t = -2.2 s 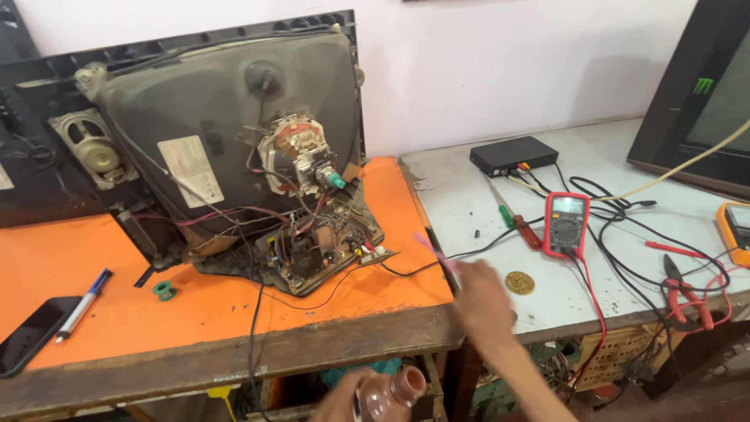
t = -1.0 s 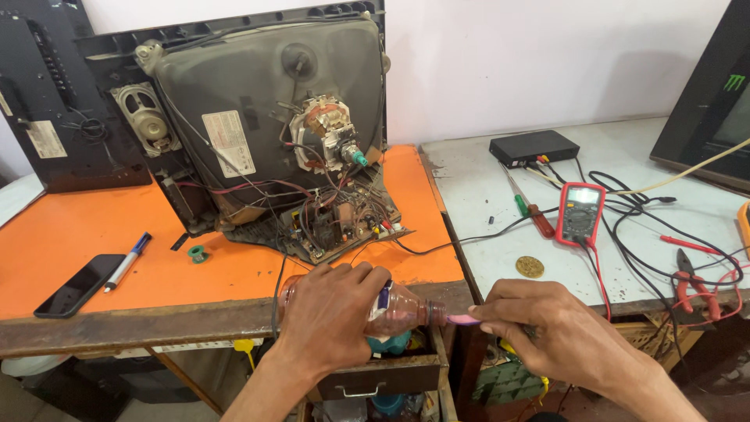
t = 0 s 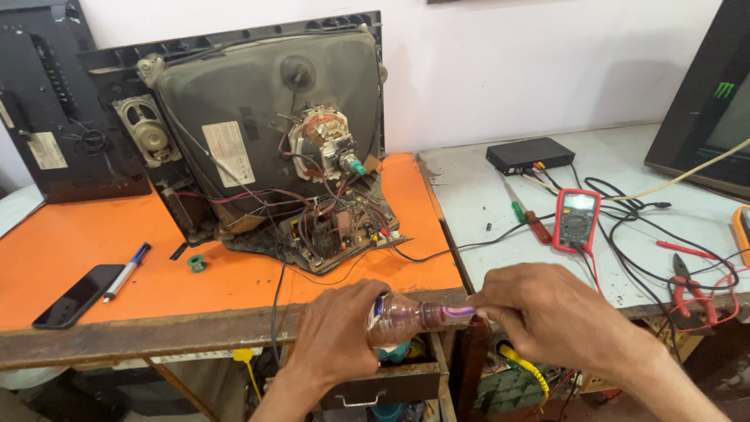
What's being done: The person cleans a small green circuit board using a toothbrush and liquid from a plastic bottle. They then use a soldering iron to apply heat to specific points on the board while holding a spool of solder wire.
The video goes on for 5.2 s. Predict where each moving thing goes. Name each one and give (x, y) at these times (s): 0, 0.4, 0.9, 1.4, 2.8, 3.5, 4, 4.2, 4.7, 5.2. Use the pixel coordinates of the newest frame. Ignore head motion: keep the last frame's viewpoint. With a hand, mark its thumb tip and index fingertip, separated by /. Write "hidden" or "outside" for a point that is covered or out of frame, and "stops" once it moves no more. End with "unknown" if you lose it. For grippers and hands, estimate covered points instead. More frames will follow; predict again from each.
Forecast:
pink and purple toothbrush: (457, 311) (478, 286) (536, 214) (525, 172) (478, 240) (451, 277) (420, 280) (411, 279) (405, 287) (416, 289)
clear plastic bottle: (384, 320) (406, 314) (471, 259) (493, 228) stops
small green circuit board: (394, 241) (394, 241) (394, 241) (394, 241) (394, 241) (391, 243) (384, 251) (383, 252) stops
left hand: (372, 337)/(382, 297) (410, 330)/(403, 290) (496, 290)/(476, 242) (521, 250)/(498, 216) (398, 265)/(385, 233) (390, 245)/(382, 234) (366, 234)/(373, 247) (367, 231)/(368, 249) stops
right hand: (491, 313)/(474, 302) (514, 276)/(506, 275) (582, 198)/(569, 203) (549, 158)/(549, 161) (503, 252)/(495, 253) (462, 295)/(459, 289) (428, 300)/(428, 280) (421, 297)/(418, 276) (418, 313)/(414, 290) (422, 312)/(419, 289)

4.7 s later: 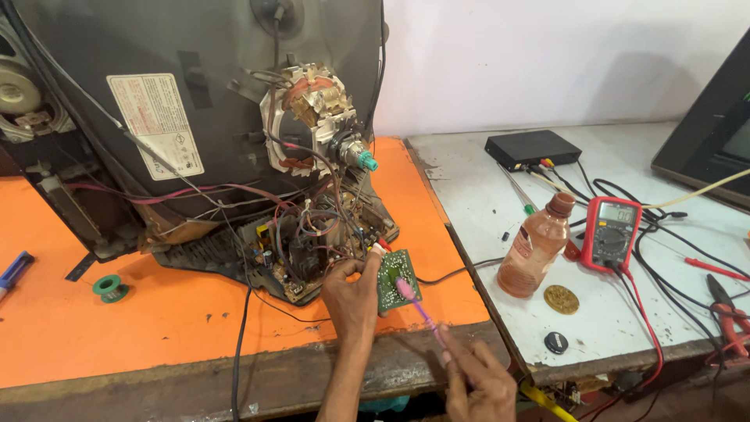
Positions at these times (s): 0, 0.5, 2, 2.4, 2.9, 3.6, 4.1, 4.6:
pink and purple toothbrush: (431, 326) (445, 329) (410, 322) (403, 317) (415, 313) (428, 303) (421, 345) (401, 346)
small green circuit board: (396, 280) (396, 282) (392, 292) (390, 287) (392, 290) (389, 286) (389, 290) (384, 292)
left hand: (374, 250)/(376, 281) (375, 255)/(377, 281) (357, 254)/(367, 289) (358, 256)/(372, 285) (366, 255)/(381, 275) (360, 254)/(371, 282) (361, 252)/(365, 284) (353, 260)/(366, 279)
right hand: (450, 362)/(446, 332) (453, 361)/(451, 331) (424, 350)/(418, 320) (424, 343)/(419, 314) (434, 342)/(431, 312) (438, 337)/(436, 311) (439, 366)/(437, 337) (425, 377)/(419, 347)

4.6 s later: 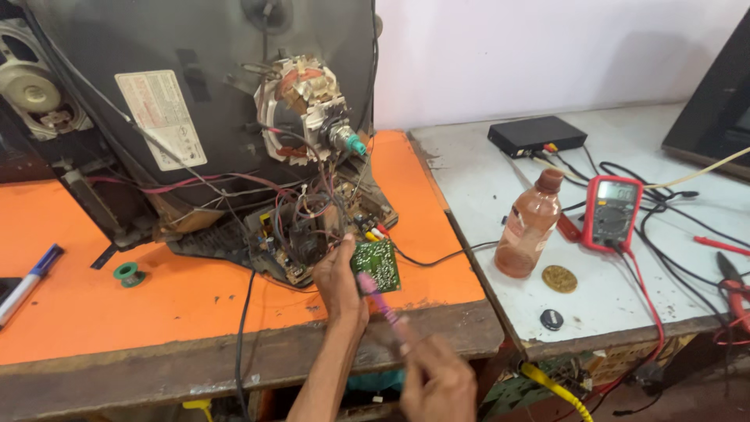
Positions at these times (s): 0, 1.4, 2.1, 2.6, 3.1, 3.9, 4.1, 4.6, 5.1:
pink and purple toothbrush: (393, 318) (419, 316) (406, 297) (389, 306) (405, 282) (411, 308) (395, 321) (423, 312) (421, 304)
right hand: (415, 347)/(409, 318) (431, 346)/(428, 315) (417, 334)/(412, 305) (410, 328)/(407, 303) (415, 316)/(405, 288) (423, 346)/(415, 315) (419, 353)/(412, 324) (430, 347)/(427, 315) (431, 339)/(424, 310)

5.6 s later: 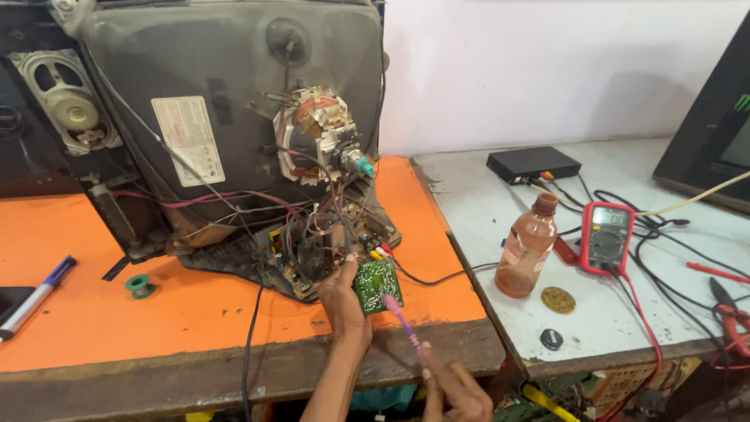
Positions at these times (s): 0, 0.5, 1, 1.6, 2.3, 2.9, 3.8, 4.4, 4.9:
pink and purple toothbrush: (412, 336) (397, 337) (388, 332) (406, 320) (418, 301) (420, 324) (408, 342) (383, 344) (417, 338)
right hand: (430, 373)/(427, 343) (422, 368)/(415, 337) (418, 357)/(412, 330) (418, 356)/(411, 325) (422, 335)/(421, 310) (430, 351)/(431, 326) (422, 367)/(422, 341) (411, 371)/(411, 346) (419, 372)/(421, 346)

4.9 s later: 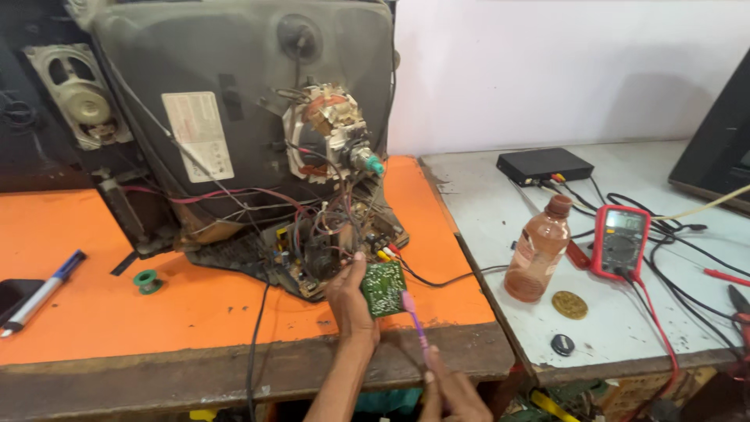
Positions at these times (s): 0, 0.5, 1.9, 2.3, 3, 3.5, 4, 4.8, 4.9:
pink and purple toothbrush: (423, 340) (385, 353) (406, 314) (399, 340) (415, 335) (420, 344) (432, 321) (438, 335) (438, 335)
black bottle cap: (562, 345) (562, 345) (562, 345) (562, 345) (562, 345) (562, 345) (562, 345) (588, 234) (599, 202)
left hand: (356, 256)/(369, 260) (345, 260)/(358, 267) (353, 261)/(369, 281) (359, 262)/(368, 269) (358, 259)/(370, 265) (356, 259)/(367, 268) (369, 259)/(375, 285) (360, 259)/(372, 274) (360, 262)/(373, 273)
right hand: (425, 374)/(428, 348) (414, 375)/(416, 351) (423, 343)/(417, 316) (421, 370)/(415, 345) (440, 375)/(436, 346) (447, 375)/(446, 345) (454, 341)/(439, 318) (585, 262)/(590, 238) (593, 221)/(596, 195)

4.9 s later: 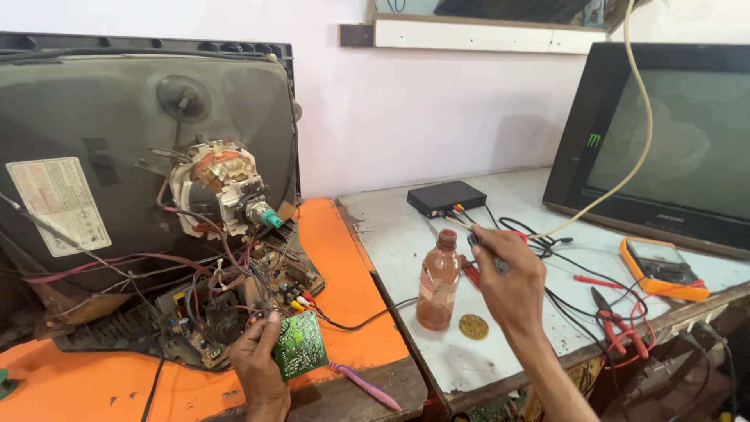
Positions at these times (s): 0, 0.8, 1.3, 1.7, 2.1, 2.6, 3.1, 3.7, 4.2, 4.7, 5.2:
clear plastic bottle: (438, 282) (438, 285) (444, 288) (428, 287) (434, 283) (436, 280) (434, 279) (432, 279) (431, 280) (438, 240) (412, 239)
black bottle cap: (475, 240) (449, 234) (460, 236) (434, 238) (448, 231) (449, 231) (444, 231) (444, 232) (447, 233) (456, 189) (417, 199)
small green circuit board: (299, 345) (305, 344) (305, 345) (301, 348) (302, 346) (307, 343) (306, 343) (307, 343) (307, 343) (314, 350) (330, 303)
left hand: (273, 316)/(288, 326) (280, 313)/(294, 328) (278, 315)/(292, 324) (276, 318)/(289, 330) (277, 317)/(290, 327) (281, 315)/(294, 327) (282, 314)/(295, 326) (283, 314)/(295, 330) (282, 313)/(295, 325) (284, 317)/(295, 330) (337, 329)/(320, 292)
right hand: (478, 254)/(477, 231) (431, 256)/(443, 226) (437, 251)/(449, 224) (438, 240)/(432, 227) (446, 236)/(447, 221) (438, 236)/(453, 223) (444, 233)/(446, 220) (441, 233)/(440, 222) (438, 232)/(435, 226) (449, 194)/(455, 189) (411, 216)/(422, 195)

